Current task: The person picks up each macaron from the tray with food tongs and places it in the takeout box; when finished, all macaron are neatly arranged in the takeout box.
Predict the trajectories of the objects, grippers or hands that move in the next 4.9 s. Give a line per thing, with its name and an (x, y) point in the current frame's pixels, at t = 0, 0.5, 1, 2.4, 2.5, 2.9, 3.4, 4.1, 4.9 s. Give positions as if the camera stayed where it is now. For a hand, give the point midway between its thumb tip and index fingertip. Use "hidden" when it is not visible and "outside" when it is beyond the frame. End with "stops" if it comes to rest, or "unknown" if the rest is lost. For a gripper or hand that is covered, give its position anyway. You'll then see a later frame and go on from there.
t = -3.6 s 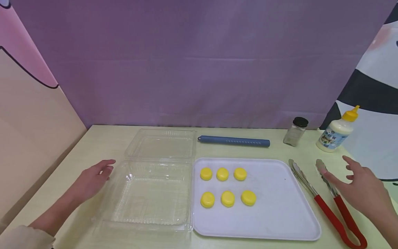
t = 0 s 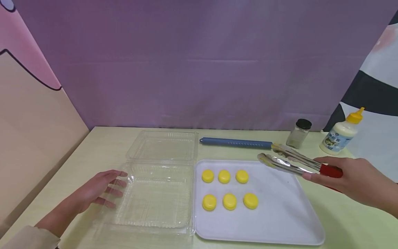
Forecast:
metal food tongs with red handles: (321, 174) (305, 189) (298, 200) (298, 203) (299, 202) (298, 189) (270, 168) (194, 158) (171, 164)
yellow macaron: (251, 201) (251, 201) (251, 201) (251, 196) (251, 192) (247, 178) (223, 161) (160, 165) (142, 175)
right hand: (314, 167) (298, 182) (292, 196) (295, 200) (297, 199) (295, 188) (268, 166) (196, 160) (176, 170)

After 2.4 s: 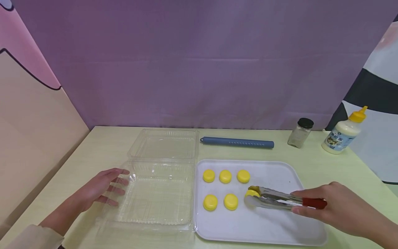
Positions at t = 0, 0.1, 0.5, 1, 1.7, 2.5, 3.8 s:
metal food tongs with red handles: (300, 203) (302, 202) (300, 189) (272, 168) (195, 158) (171, 164) (166, 170)
yellow macaron: (252, 196) (252, 192) (249, 178) (224, 161) (161, 165) (143, 175) (138, 181)
right hand: (297, 201) (299, 199) (297, 188) (270, 166) (197, 160) (177, 171) (169, 173)

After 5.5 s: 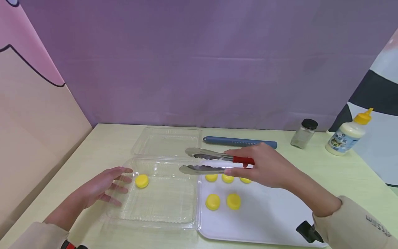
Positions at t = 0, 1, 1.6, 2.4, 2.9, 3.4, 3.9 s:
metal food tongs with red handles: (233, 165) (277, 187) (281, 203) (279, 207) (279, 210) (282, 208) (282, 194)
yellow macaron: (234, 201) (234, 201) (234, 201) (234, 201) (234, 202) (235, 196) (234, 181)
right hand: (231, 163) (275, 184) (279, 198) (276, 204) (276, 205) (279, 204) (281, 191)

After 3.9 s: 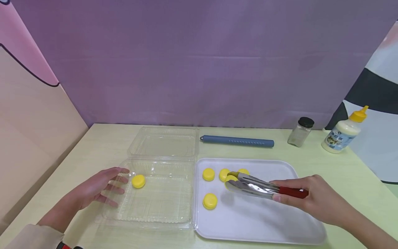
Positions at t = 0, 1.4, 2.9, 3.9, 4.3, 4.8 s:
metal food tongs with red handles: (279, 193) (204, 162) (188, 171) (201, 162) (228, 164) (251, 183)
yellow macaron: (231, 181) (167, 169) (157, 179) stops
right hand: (278, 190) (205, 163) (189, 171) (202, 160) (227, 162) (250, 180)

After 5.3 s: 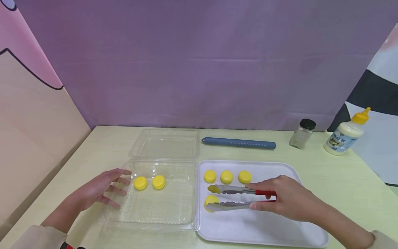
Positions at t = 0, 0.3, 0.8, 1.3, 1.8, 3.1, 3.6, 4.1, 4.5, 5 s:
metal food tongs with red handles: (255, 199) (254, 201) (253, 202) (254, 202) (260, 200) (207, 165) (204, 169) (203, 170) (203, 170) (209, 167)
yellow macaron: (211, 203) (211, 203) (211, 203) (211, 202) (216, 194) (177, 176) (177, 179) stops
right hand: (254, 196) (253, 198) (251, 200) (252, 200) (258, 196) (209, 170) (207, 172) (206, 174) (207, 174) (209, 168)

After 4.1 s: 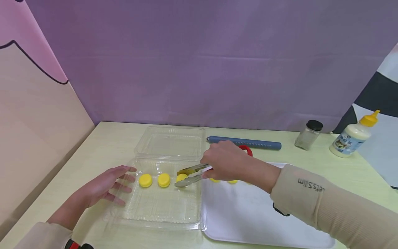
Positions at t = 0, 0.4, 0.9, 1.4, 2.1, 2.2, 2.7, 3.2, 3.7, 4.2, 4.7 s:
metal food tongs with red handles: (210, 169) (210, 170) (216, 167) (246, 164) (292, 176) (293, 179) (293, 184) (292, 187) (292, 188) (293, 180) (249, 152)
yellow macaron: (251, 178) (251, 178) (251, 178) (251, 178) (251, 178) (251, 178) (251, 178) (251, 177) (252, 177) (250, 166) (203, 152)
right hand: (213, 174) (213, 174) (217, 168) (245, 163) (290, 173) (292, 175) (291, 181) (289, 184) (291, 186) (291, 177) (247, 154)

